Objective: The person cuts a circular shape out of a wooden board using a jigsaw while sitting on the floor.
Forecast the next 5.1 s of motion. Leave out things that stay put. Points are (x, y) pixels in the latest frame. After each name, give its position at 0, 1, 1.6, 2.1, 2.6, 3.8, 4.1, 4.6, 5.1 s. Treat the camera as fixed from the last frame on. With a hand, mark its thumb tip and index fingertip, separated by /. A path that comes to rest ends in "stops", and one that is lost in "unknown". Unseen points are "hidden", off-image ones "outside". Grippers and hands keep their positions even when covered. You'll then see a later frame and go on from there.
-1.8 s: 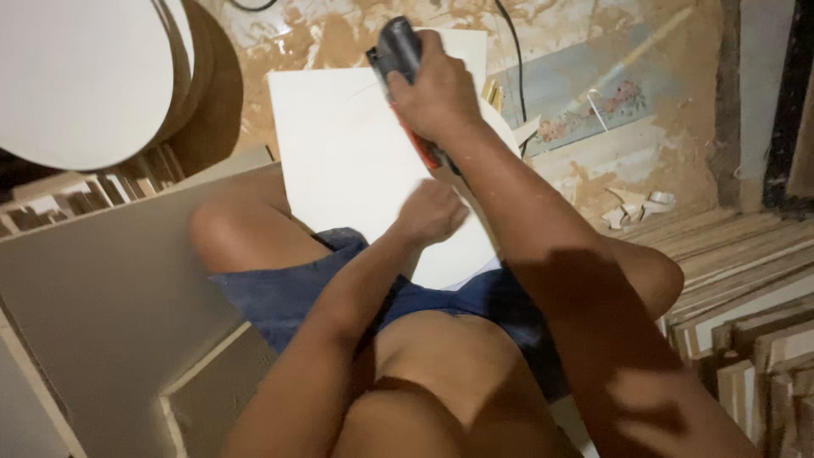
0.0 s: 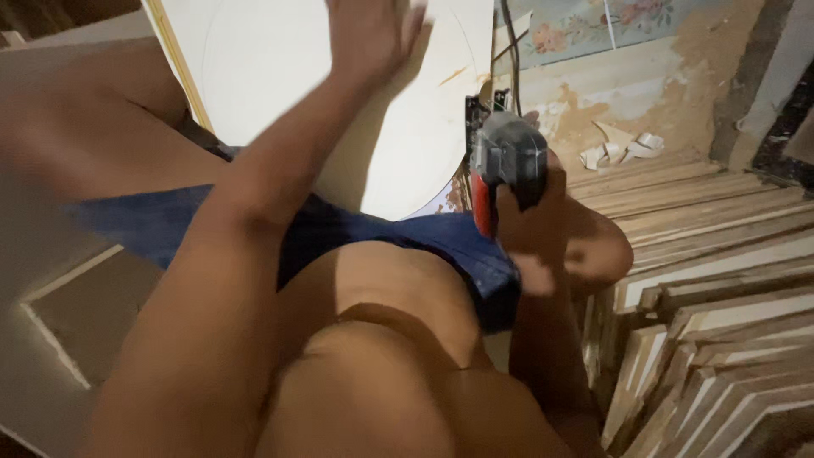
black and red jigsaw: (506, 155) (507, 146) (504, 139) (504, 135) (511, 130) (514, 109) (517, 101) (514, 87) (511, 74)
right hand: (507, 189)/(548, 155) (509, 174)/(565, 144) (505, 169)/(557, 139) (504, 163)/(557, 133) (514, 156)/(556, 120) (522, 136)/(566, 97) (526, 127)/(570, 85) (524, 112)/(567, 66) (524, 100)/(562, 50)

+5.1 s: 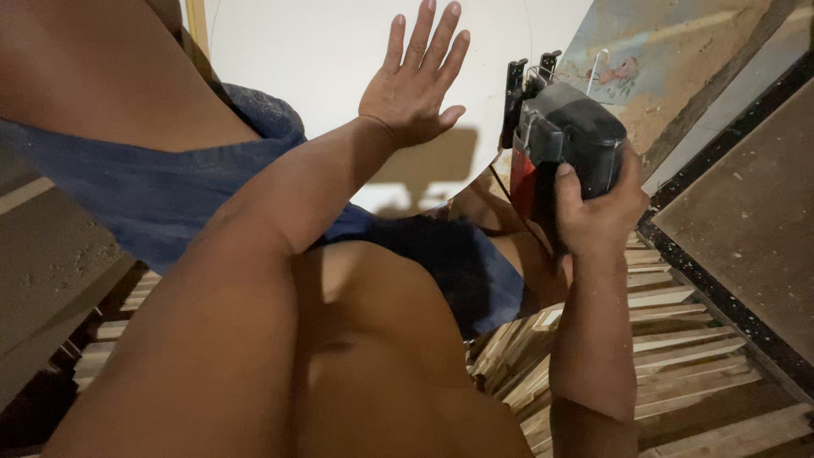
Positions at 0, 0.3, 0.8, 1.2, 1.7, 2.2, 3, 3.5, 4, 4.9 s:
black and red jigsaw: (563, 137) (567, 131) (572, 119) (575, 110) (579, 99) (581, 88) (585, 57) (589, 39) (583, 18) outside
right hand: (570, 168)/(616, 137) (572, 162)/(620, 132) (578, 151)/(626, 115) (580, 145)/(631, 108) (585, 135)/(636, 93) (586, 122)/(638, 77) (596, 97)/(646, 41) (598, 82)/(649, 17) (596, 65)/outside (597, 39)/outside

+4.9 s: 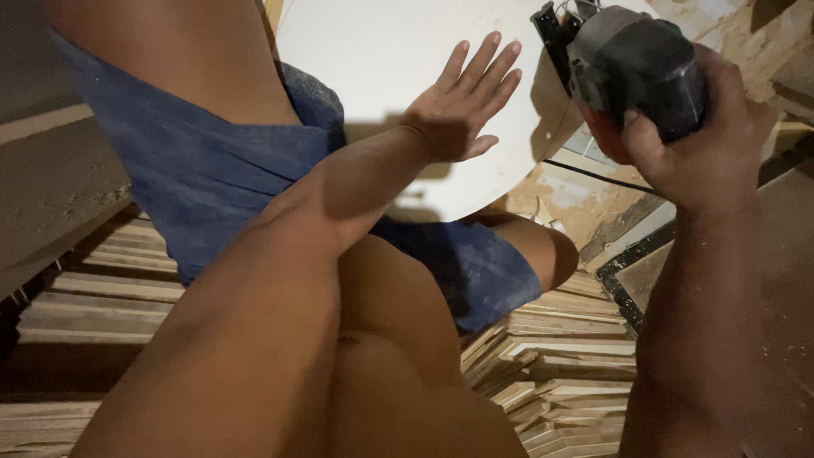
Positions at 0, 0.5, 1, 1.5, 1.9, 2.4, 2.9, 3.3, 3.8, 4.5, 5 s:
black and red jigsaw: (630, 70) (632, 61) (629, 56) (622, 50) (620, 42) (621, 34) (620, 25) (605, 6) outside outside outside
white wooden board: (426, 76) (426, 75) (433, 72) (433, 74) (434, 75) (435, 75) (435, 74) (433, 73) (431, 72) (394, 68) (447, 74)
left hand: (489, 143)/(519, 71) (489, 143)/(518, 72) (490, 140)/(518, 70) (489, 142)/(518, 71) (488, 142)/(515, 74) (492, 143)/(516, 76) (493, 145)/(517, 78) (492, 143)/(513, 78) (468, 187)/(508, 139) (461, 175)/(482, 153) (492, 134)/(499, 136)
right hand: (635, 116)/(690, 54) (637, 106)/(688, 38) (638, 90)/(669, 23) (625, 81)/(647, 33) (628, 86)/(619, 33) (622, 72)/(626, 36) (612, 55)/(632, 8) (621, 49)/outside (588, 50)/outside (509, 33)/outside outside

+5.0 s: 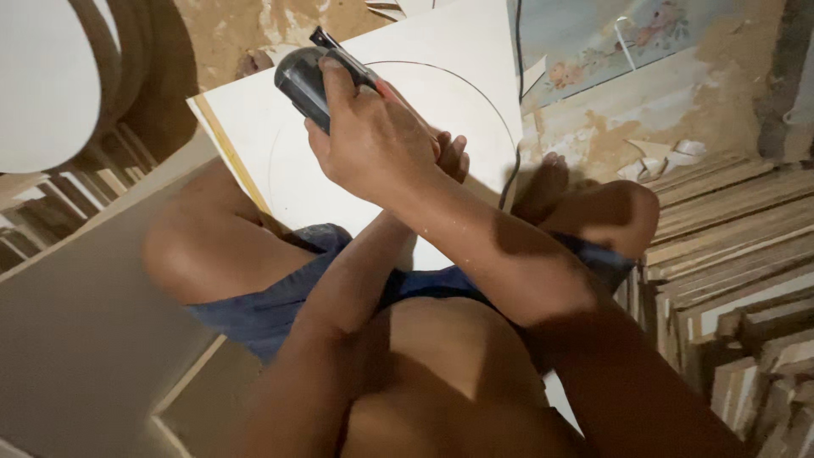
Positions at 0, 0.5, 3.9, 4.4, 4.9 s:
black and red jigsaw: (324, 87) (310, 69) (533, 220) (537, 214) (536, 209)
white wooden board: (388, 153) (387, 147) hidden hidden (392, 185)
left hand: (460, 157)/(462, 156) (401, 152)/(423, 136) unknown
right hand: (311, 128)/(329, 65) (298, 107)/(322, 50) (541, 247)/(592, 213) (544, 242)/(596, 209) (543, 237)/(593, 205)

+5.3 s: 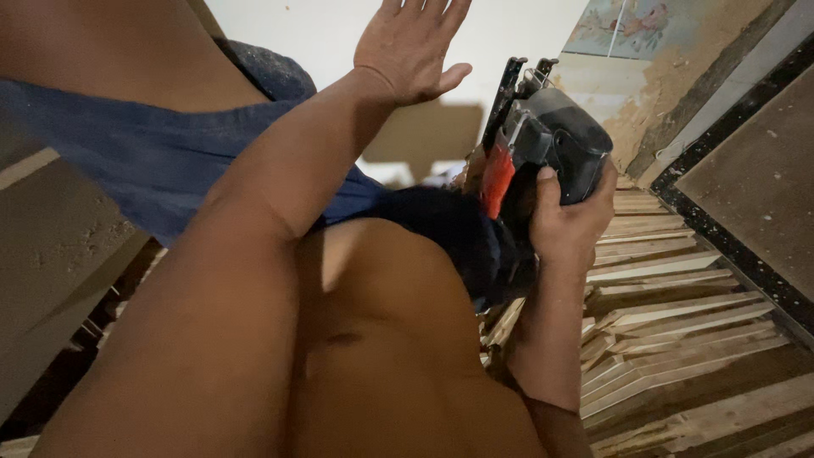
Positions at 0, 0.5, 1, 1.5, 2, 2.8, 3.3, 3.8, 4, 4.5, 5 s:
black and red jigsaw: (548, 141) (555, 133) (560, 123) (568, 113) (574, 104) (583, 84) (588, 70) (593, 54) (598, 49) (599, 36) (603, 22)
white wooden board: (378, 43) (378, 38) (378, 37) (378, 38) (378, 37) (377, 28) (378, 32) (377, 29) stops
right hand: (551, 172)/(593, 150) (555, 163)/(602, 143) (562, 154)/(617, 132) (571, 144)/(623, 116) (576, 135)/(632, 103) (587, 118)/(638, 81) (593, 105)/(650, 61) (599, 90)/(657, 43) (601, 84)/(662, 35) (604, 75)/(660, 21) (607, 62)/(667, 3)

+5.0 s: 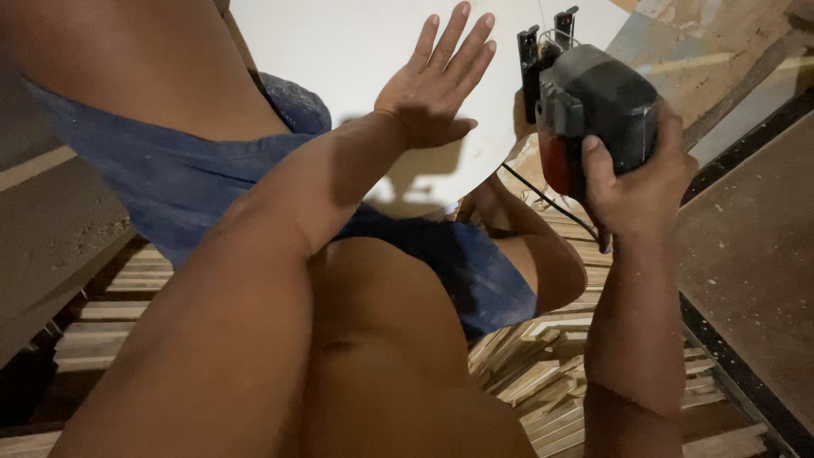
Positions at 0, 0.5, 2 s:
black and red jigsaw: (594, 107) (596, 91) (599, 49)
right hand: (595, 140)/(647, 101) (599, 125)/(649, 81) (602, 89)/(652, 22)

